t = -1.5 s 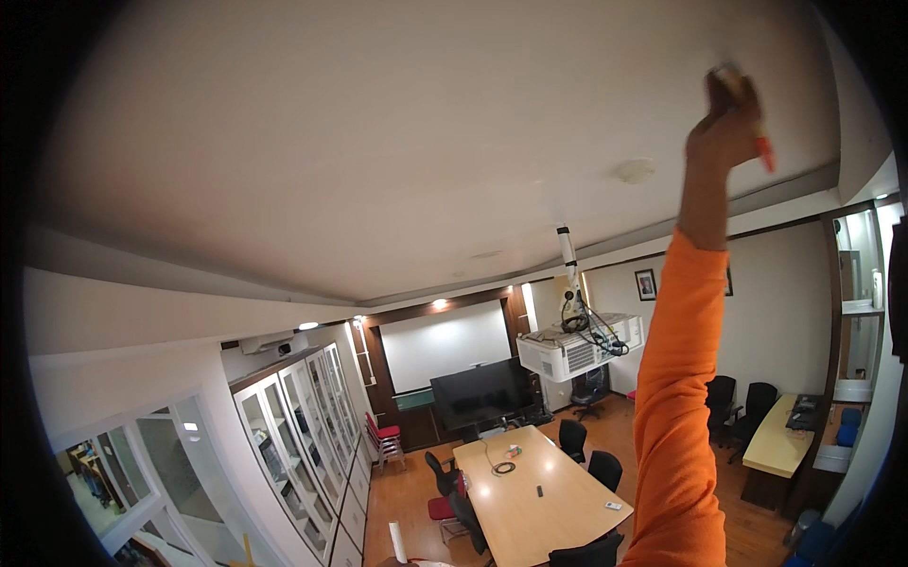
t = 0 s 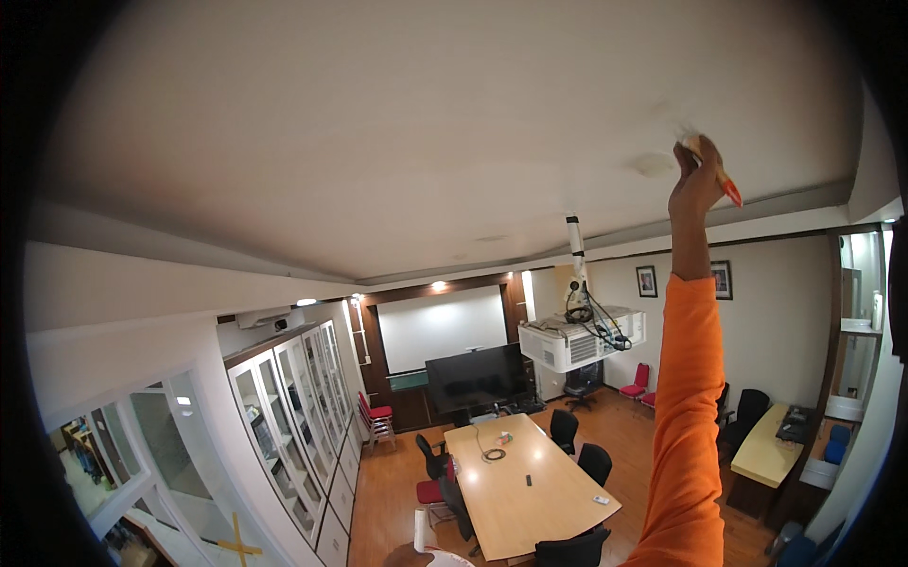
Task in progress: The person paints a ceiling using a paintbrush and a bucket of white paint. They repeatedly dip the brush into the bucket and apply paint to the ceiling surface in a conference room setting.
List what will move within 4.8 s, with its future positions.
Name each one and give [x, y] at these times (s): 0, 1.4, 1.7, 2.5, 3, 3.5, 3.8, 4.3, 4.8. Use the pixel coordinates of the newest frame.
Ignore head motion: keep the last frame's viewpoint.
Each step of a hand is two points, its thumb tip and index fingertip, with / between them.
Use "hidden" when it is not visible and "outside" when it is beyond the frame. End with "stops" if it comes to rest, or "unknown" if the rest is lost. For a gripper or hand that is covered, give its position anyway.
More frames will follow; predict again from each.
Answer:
paintbrush with orange-tipped wooden handle: [708, 162] outside outside outside [446, 566] outside outside [408, 553] [408, 499]
paint bucket with white stirring pipe: [445, 560] outside outside outside outside outside outside outside outside
left hand: [434, 553]/[425, 556] outside outside/[402, 566] [413, 565]/[403, 565] outside outside/[355, 563] outside outside outside
right hand: [713, 139]/[708, 132] outside outside outside [456, 550]/[452, 554] [452, 552]/[443, 559] [434, 553]/[428, 562] [427, 537]/[418, 544] [435, 491]/[427, 489]

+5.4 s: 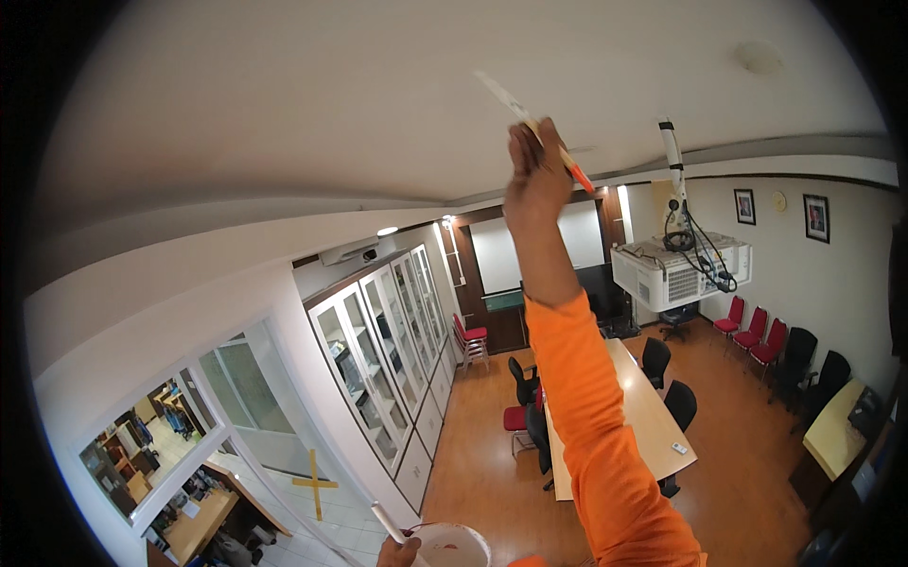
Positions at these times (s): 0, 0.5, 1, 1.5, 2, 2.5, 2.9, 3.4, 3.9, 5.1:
paintbrush with orange-tipped wooden handle: [535, 129] [641, 87] [477, 115] [680, 90] [479, 110] [632, 92] [452, 111] [506, 112] [555, 105] [541, 107]
paint bucket with white stirring pipe: [448, 549] [432, 552] [436, 545] [366, 566] [403, 545] outside outside outside hidden hidden
left hand: [416, 537]/[413, 537] [399, 554]/[395, 547] [406, 530]/[402, 521] outside [367, 528]/[368, 520] outside [340, 563]/[336, 553] outside outside outside
right hand: [549, 127]/[540, 126] [643, 81]/[633, 81] [496, 99]/[486, 101] [687, 86]/[675, 76] [496, 95]/[490, 99] [642, 92]/[627, 80] [471, 97]/[464, 99] [527, 98]/[518, 96] [563, 100]/[549, 93] [551, 105]/[540, 98]

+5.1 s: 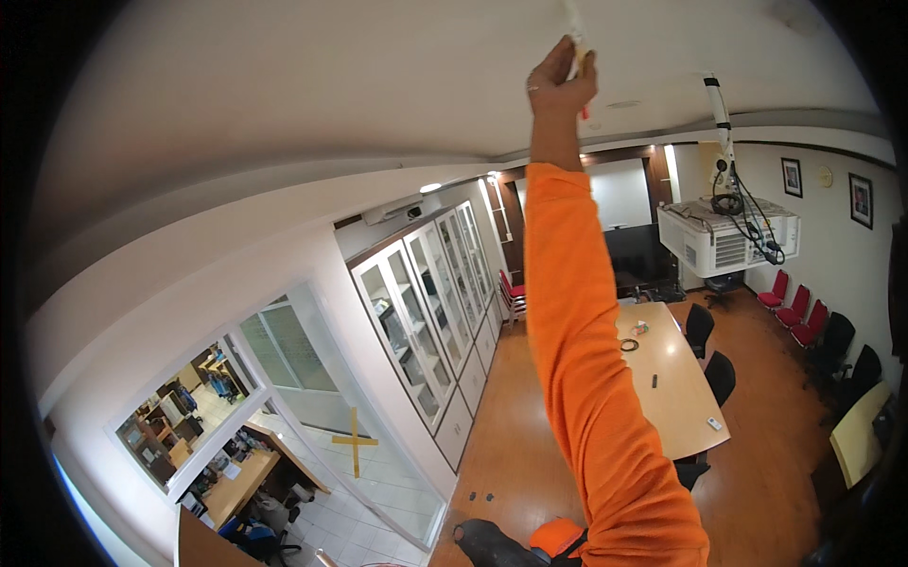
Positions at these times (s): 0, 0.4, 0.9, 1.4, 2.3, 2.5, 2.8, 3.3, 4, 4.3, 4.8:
paintbrush with orange-tipped wooden handle: [580, 54] [595, 38] [565, 52] [574, 42] [661, 24] [694, 43] [560, 40] [510, 400] [496, 512] [481, 511] [481, 518]
paint bucket with white stirring pipe: hidden [384, 560] [394, 554] [393, 551] [417, 537] [392, 550] [409, 533] [474, 524] [471, 528] [477, 527] [486, 522]
left hand: outside/[354, 563] [365, 566]/[355, 551] [369, 558]/[365, 547] [370, 557]/[366, 547] [387, 524]/[387, 511] [365, 551]/[367, 539] [383, 520]/[381, 510] [446, 509]/[443, 495] [444, 506]/[449, 493] [455, 499]/[459, 492] [469, 489]/[469, 490]
right hand: [591, 52]/[579, 44] [598, 30]/[587, 28] [577, 47]/[575, 41] [593, 35]/[584, 29] [665, 12]/[654, 10] [700, 38]/[685, 28] [580, 41]/[561, 34] [526, 381]/[514, 375] [488, 516]/[487, 509] [475, 517]/[469, 512] [479, 516]/[477, 513]

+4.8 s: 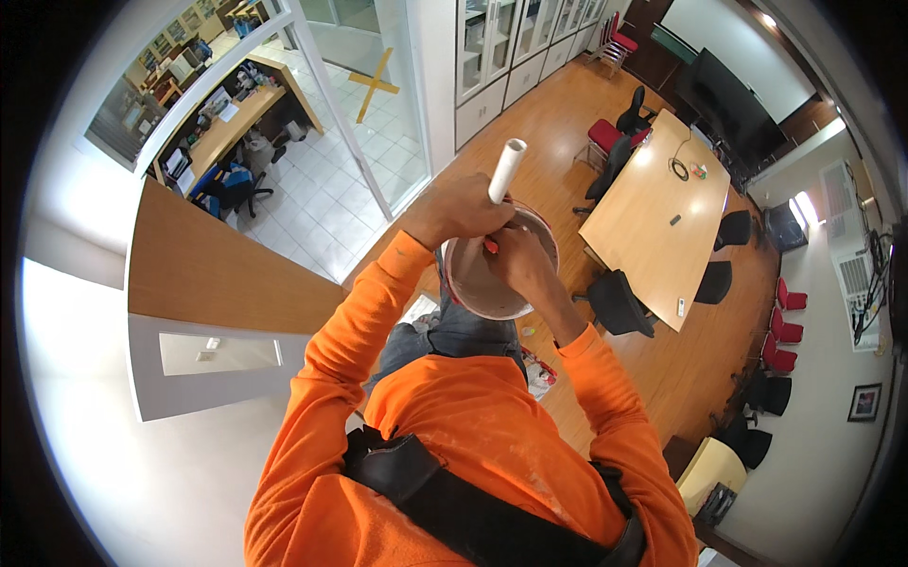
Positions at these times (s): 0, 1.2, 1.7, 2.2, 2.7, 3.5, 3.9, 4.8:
paintbrush with orange-tipped wooden handle: [491, 247] hidden [539, 249] [556, 260] [610, 225] hidden hidden hidden
paint bucket with white stirring pipe: [499, 262] [511, 262] [514, 260] [486, 243] [489, 250] [494, 225] [500, 227] [495, 221]
left hand: [506, 208]/[501, 207] [522, 211]/[511, 198] [523, 211]/[511, 199] [485, 191]/[472, 196] [480, 194]/[478, 179] [467, 190]/[467, 188] [481, 187]/[473, 189] [473, 190]/[466, 188]
right hand: [490, 244]/[489, 238] [503, 239]/[513, 237] [534, 243]/[545, 248] [592, 258]/[575, 249] [636, 232]/[623, 224] unknown

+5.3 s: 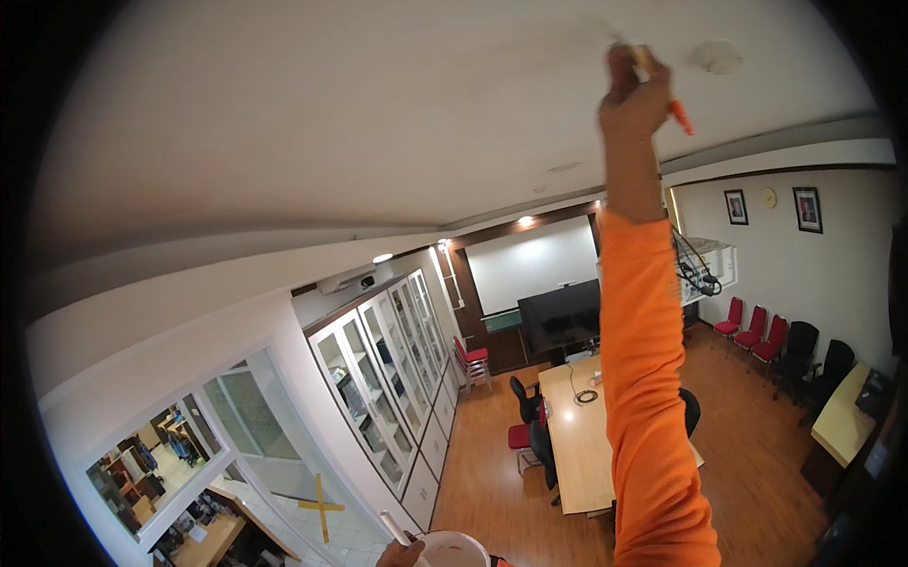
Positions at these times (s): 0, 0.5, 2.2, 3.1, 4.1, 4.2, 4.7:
paintbrush with orange-tipped wooden handle: [648, 74] [480, 108] [454, 415] outside [478, 537] [483, 536] [489, 534]
paint bucket with white stirring pipe: [448, 553] [456, 558] outside outside [453, 566] stops
left hand: [419, 541]/[418, 541] [431, 541]/[425, 540] [438, 557]/[429, 551] [451, 543]/[439, 537] [437, 542]/[431, 538] [432, 542]/[425, 537] [424, 549]/[420, 544]
right hand: [652, 59]/[636, 51] [493, 90]/[475, 83] [466, 394]/[457, 388] outside [471, 540]/[482, 545] [480, 527]/[484, 535] [497, 521]/[498, 532]

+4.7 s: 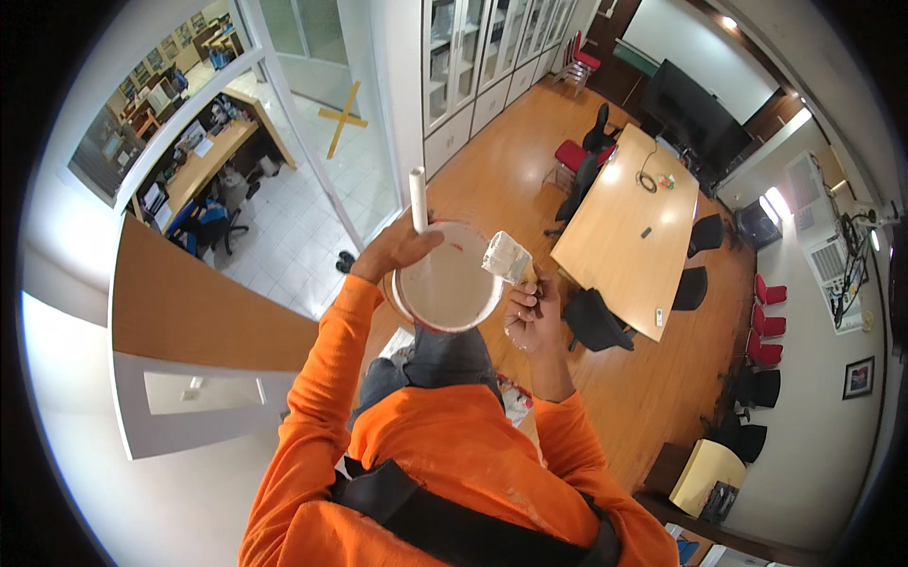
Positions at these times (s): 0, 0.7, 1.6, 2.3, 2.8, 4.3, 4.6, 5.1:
paint bucket with white stirring pipe: [445, 276] [455, 254] [440, 262] [464, 270] [455, 273] [470, 287] [463, 281] [476, 292]
left hand: [438, 238]/[435, 226] [440, 225]/[436, 219] [418, 238]/[417, 229] [455, 241]/[452, 228] [443, 246]/[438, 230] [474, 253]/[464, 232] [456, 249]/[448, 234] [491, 262]/[481, 239]

